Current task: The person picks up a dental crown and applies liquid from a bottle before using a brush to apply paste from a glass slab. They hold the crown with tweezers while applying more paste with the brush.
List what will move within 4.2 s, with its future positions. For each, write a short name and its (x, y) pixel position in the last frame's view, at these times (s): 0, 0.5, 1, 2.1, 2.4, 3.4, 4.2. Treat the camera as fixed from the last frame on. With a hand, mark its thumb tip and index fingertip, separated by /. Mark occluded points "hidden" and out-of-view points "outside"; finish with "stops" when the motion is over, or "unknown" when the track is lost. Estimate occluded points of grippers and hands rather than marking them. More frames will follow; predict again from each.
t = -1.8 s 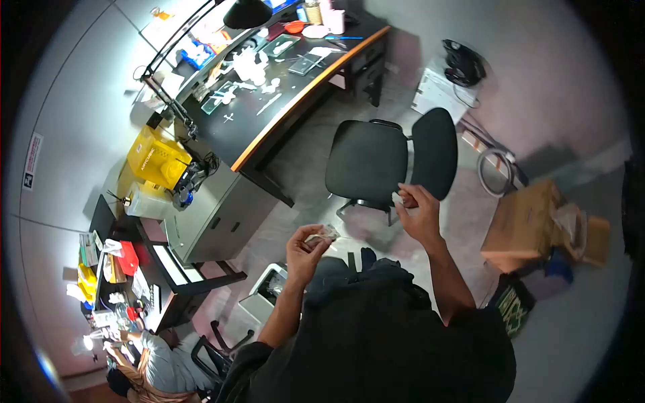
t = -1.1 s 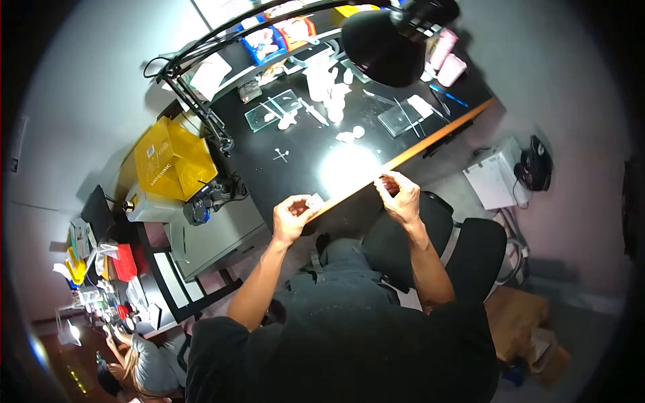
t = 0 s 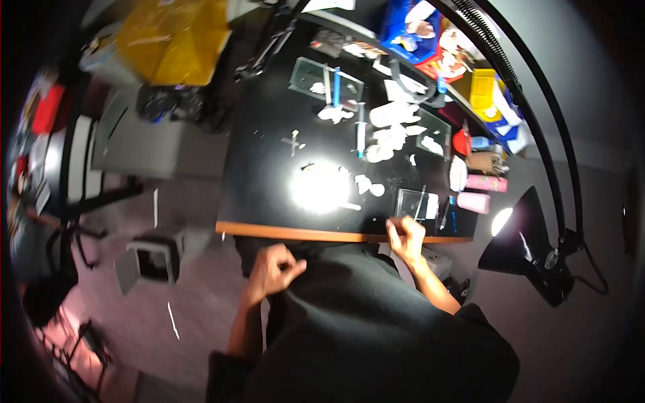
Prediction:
small dropper bottle: (414, 130) (414, 130) (414, 130) (440, 150) (440, 145) (435, 152) (414, 141)
left hand: (304, 263)/(291, 268) (287, 231)/(287, 232) (290, 218)/(289, 217) (273, 203)/(267, 197) stops
right hand: (389, 222)/(394, 225) (426, 252)/(424, 263) (455, 193)/(452, 196) (439, 149)/(441, 140) (438, 144)/(440, 137) (433, 156)/(436, 149) (414, 149)/(420, 138)

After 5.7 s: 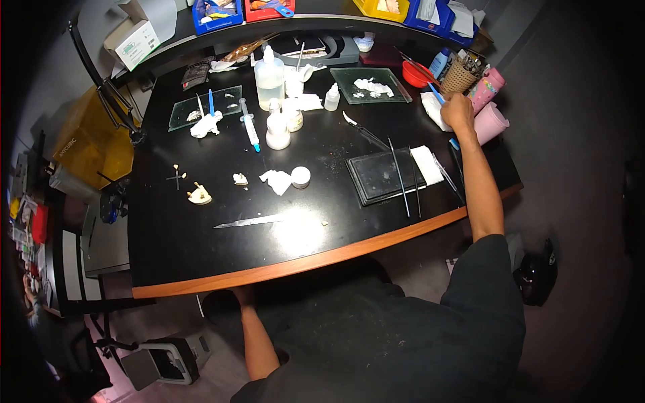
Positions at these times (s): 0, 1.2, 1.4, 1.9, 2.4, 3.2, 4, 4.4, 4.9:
blue mixing spatula: (437, 95) (369, 101) (370, 100) (370, 98) (372, 102) hidden (447, 112) stops
left hand: (246, 273)/(242, 269) (248, 274)/(241, 269) (245, 273)/(238, 268) (245, 273)/(243, 270) (245, 272)/(243, 270) (245, 272)/(243, 269) (244, 272)/(242, 268) (246, 273)/(241, 271) (260, 322)/(261, 319)
right hand: (448, 103)/(445, 97) (380, 107)/(375, 101) (381, 106)/(376, 101) (382, 104)/(376, 98) (383, 106)/(379, 100) (422, 92)/(419, 88) (364, 96)/(358, 94) (373, 86)/(368, 80) (485, 259)/(484, 234)

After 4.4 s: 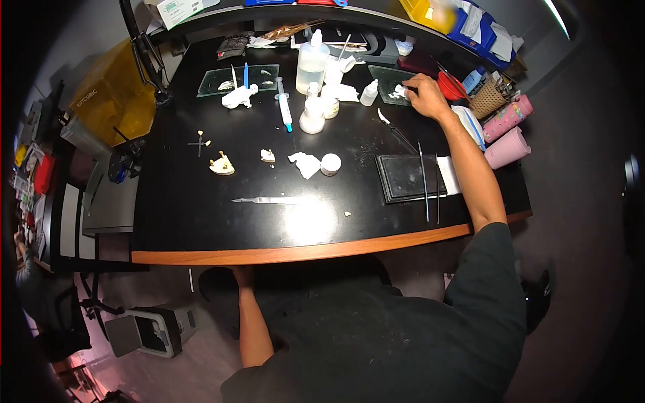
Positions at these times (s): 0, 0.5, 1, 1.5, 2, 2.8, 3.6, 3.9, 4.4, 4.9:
tiny dental crown: (347, 213) (347, 213) (347, 213) (313, 213) (274, 213) (269, 213) (269, 219) (261, 215) (257, 212) (252, 212)
left hand: (249, 254)/(244, 251) (265, 305)/(265, 302) (293, 222)/(293, 212) (352, 218)/(351, 212) (282, 216)/(281, 205) (267, 221)/(265, 209) (278, 222)/(276, 213) (272, 220)/(270, 209) (267, 216)/(264, 205) (262, 217)/(259, 206)
right hand: (410, 90)/(406, 83) (518, 262)/(518, 240) outside/(530, 389) (556, 378)/(548, 348) (441, 137)/(442, 134) (394, 130)/(403, 130) (482, 186)/(483, 182) (499, 185)/(500, 186) (475, 191)/(476, 189) (474, 196)/(475, 192)

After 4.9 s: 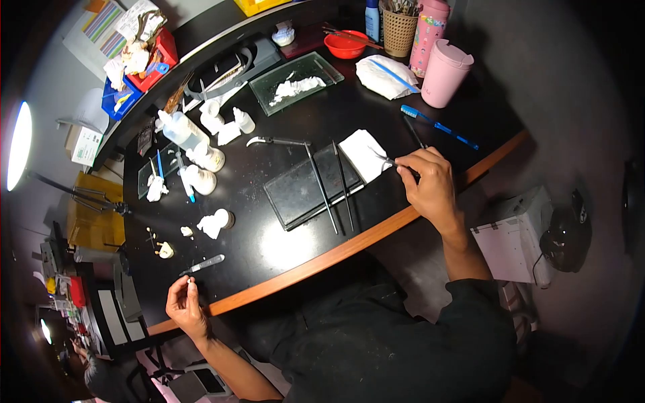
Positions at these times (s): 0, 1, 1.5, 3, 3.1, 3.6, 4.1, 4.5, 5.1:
tiny dental crown: (190, 280) (188, 277) (187, 277) (192, 289) (196, 292) (196, 298) (181, 228) (185, 238) (189, 240)
curved metal tweezers: (387, 159) (402, 166) (402, 166) (402, 166) (402, 166) (394, 161) (232, 175) (218, 225) (223, 225)
left hand: (191, 285)/(185, 277) (190, 283)/(185, 277) (190, 283)/(185, 278) (198, 288)/(193, 284) (203, 292)/(197, 288) (203, 297)/(196, 293) (187, 230)/(182, 222) (193, 243)/(184, 230) (202, 248)/(186, 236)
right hand: (403, 167)/(402, 161) (463, 51)/(462, 33) (463, 61)/(461, 34) (511, 152)/(517, 140) (500, 173)/(503, 164) (398, 167)/(402, 166) (236, 189)/(235, 180) (202, 238)/(224, 233) (207, 241)/(228, 236)

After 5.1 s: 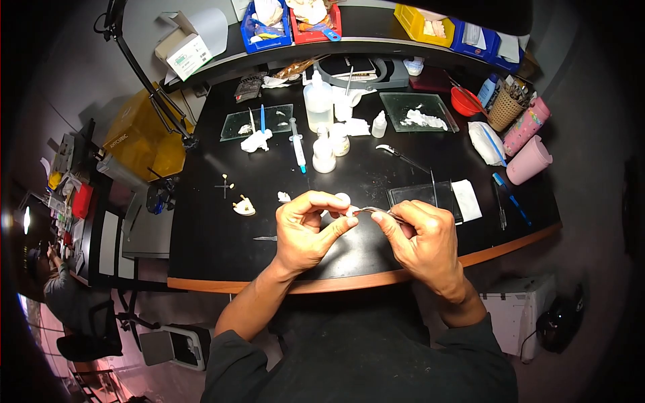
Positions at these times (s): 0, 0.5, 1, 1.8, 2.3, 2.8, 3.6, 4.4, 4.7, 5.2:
curved metal tweezers: (375, 211) (377, 212) (373, 214) (369, 215) (364, 214) (364, 214) (339, 187) (320, 180) stops
left hand: (351, 224)/(344, 205) (354, 220)/(350, 205) (351, 223)/(349, 207) (348, 221)/(346, 201) (347, 218)/(345, 198) (347, 218)/(344, 197) (336, 162)/(351, 176) (322, 157)/(335, 170) stops
right hand: (378, 219)/(395, 222) (379, 219)/(399, 223) (382, 221)/(390, 219) (382, 222)/(388, 225) (388, 223)/(395, 228) (388, 226)/(396, 225) (433, 172)/(429, 176) (477, 101)/(478, 96) (475, 100)/(477, 96) (484, 95)/(483, 90)

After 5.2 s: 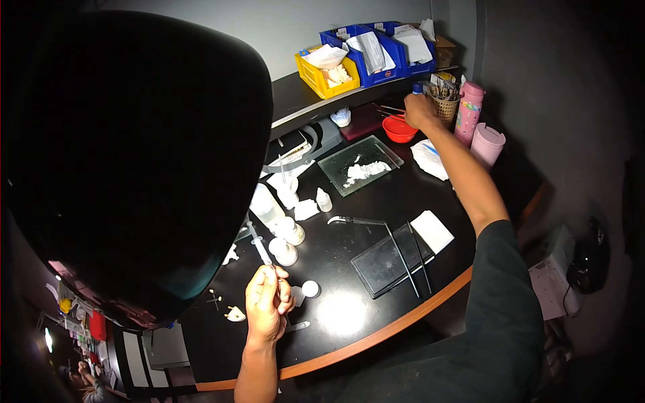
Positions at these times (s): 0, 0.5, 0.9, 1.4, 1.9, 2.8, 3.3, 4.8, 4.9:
thin red-handled brush: (392, 109) (414, 128) (433, 147) (435, 149) (439, 156) (447, 167) (447, 168) (379, 159) (379, 158)
right hand: (413, 113)/(410, 108) (427, 107)/(425, 107) (445, 146)/(446, 141) (450, 141)/(445, 137) (408, 119)/(409, 121) (467, 173)/(464, 166) (468, 172)/(465, 166) (360, 171)/(360, 172) (359, 170)/(360, 173)

